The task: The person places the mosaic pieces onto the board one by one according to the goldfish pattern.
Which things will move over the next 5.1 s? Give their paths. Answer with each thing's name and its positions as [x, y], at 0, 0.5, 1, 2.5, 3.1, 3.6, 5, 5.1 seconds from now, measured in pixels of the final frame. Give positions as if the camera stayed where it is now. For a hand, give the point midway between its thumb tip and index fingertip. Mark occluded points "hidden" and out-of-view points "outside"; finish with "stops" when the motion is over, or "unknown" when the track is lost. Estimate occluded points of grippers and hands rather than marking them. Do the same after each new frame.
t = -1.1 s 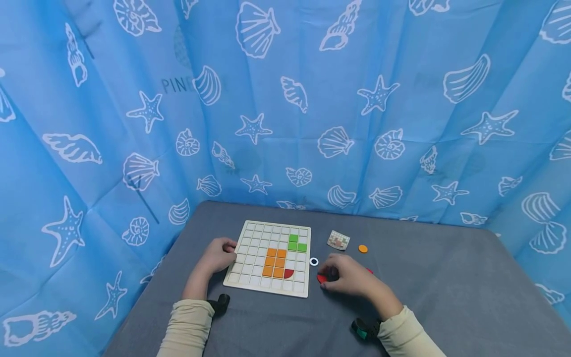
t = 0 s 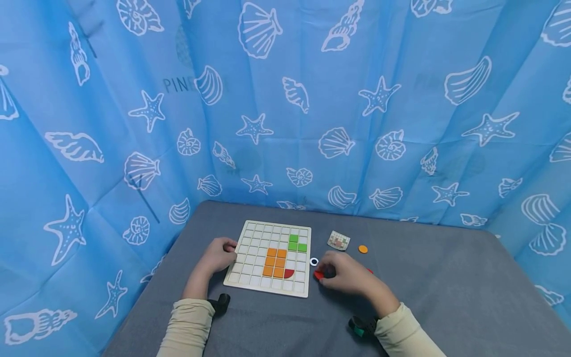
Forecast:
red quarter-circle piece: [319, 276] [294, 268] [269, 269] [258, 268] stops
right hand: [324, 277] [300, 271] [273, 271] [263, 273] [262, 273] [262, 271] [323, 257] [324, 258]

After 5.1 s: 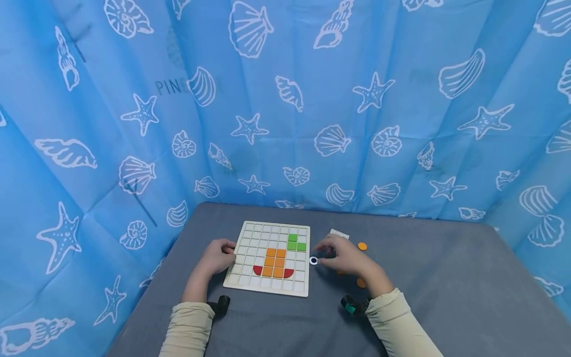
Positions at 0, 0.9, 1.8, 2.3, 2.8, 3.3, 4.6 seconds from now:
black and white eye piece: [313, 261] [314, 260] [310, 257] [285, 254] [261, 256] [259, 259] [259, 260]
right hand: [322, 257] [319, 261] [315, 259] [289, 257] [266, 258] [263, 260] [276, 258]

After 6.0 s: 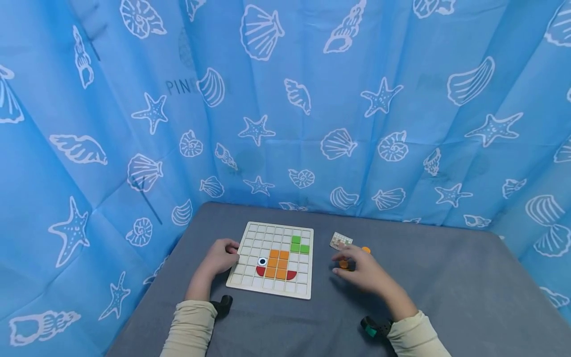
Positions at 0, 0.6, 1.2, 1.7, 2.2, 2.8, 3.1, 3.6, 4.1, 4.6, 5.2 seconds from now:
orange square piece: hidden [344, 272] [344, 273] [344, 273] [343, 273] [341, 272] [338, 270] [321, 259] [292, 247] [270, 247] [265, 251]
right hand: [338, 266] [347, 273] [347, 274] [348, 275] [347, 275] [344, 273] [341, 272] [324, 261] [293, 250] [272, 250] [267, 248]

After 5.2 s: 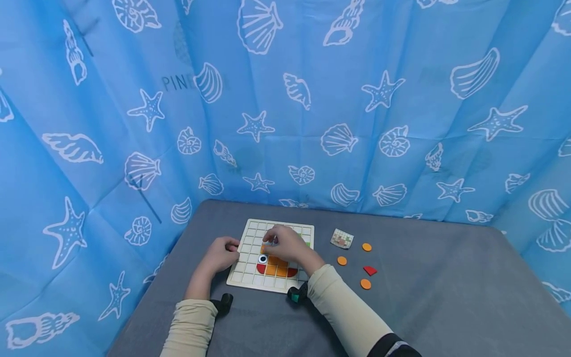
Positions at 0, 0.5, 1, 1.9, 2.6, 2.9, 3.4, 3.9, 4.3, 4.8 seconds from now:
red quarter-circle piece: [370, 270] [370, 270] [370, 270] [370, 270] [370, 270] [369, 271] [367, 266] [341, 250] [310, 243] [277, 239]
right hand: [268, 246] [270, 249] [273, 248] [338, 253] [372, 272] [372, 274] [370, 269] [345, 253] [315, 245] [280, 242]

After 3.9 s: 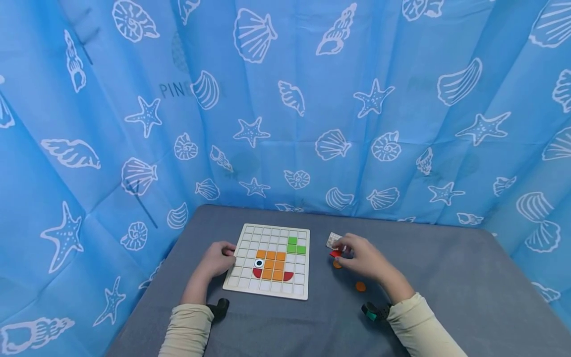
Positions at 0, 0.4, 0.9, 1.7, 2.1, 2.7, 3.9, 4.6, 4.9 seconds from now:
red quarter-circle piece: [335, 253] [306, 246] [273, 242] [262, 246] stops
right hand: [340, 255] [310, 248] [276, 245] [267, 248] [268, 248] [269, 249] [334, 256] [362, 281] [362, 286]

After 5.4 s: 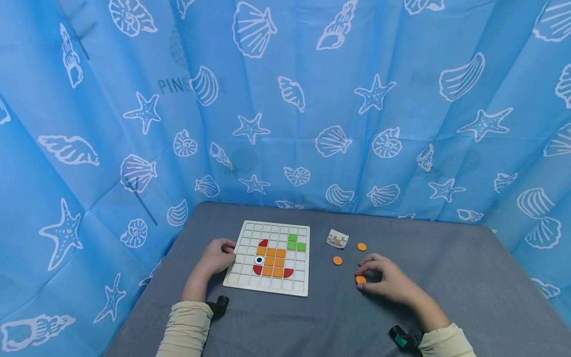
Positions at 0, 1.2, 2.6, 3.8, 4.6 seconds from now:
orange round piece: [360, 280] [288, 261] [247, 268] stops
right hand: [362, 281] [292, 262] [250, 272] [300, 256] [338, 249]

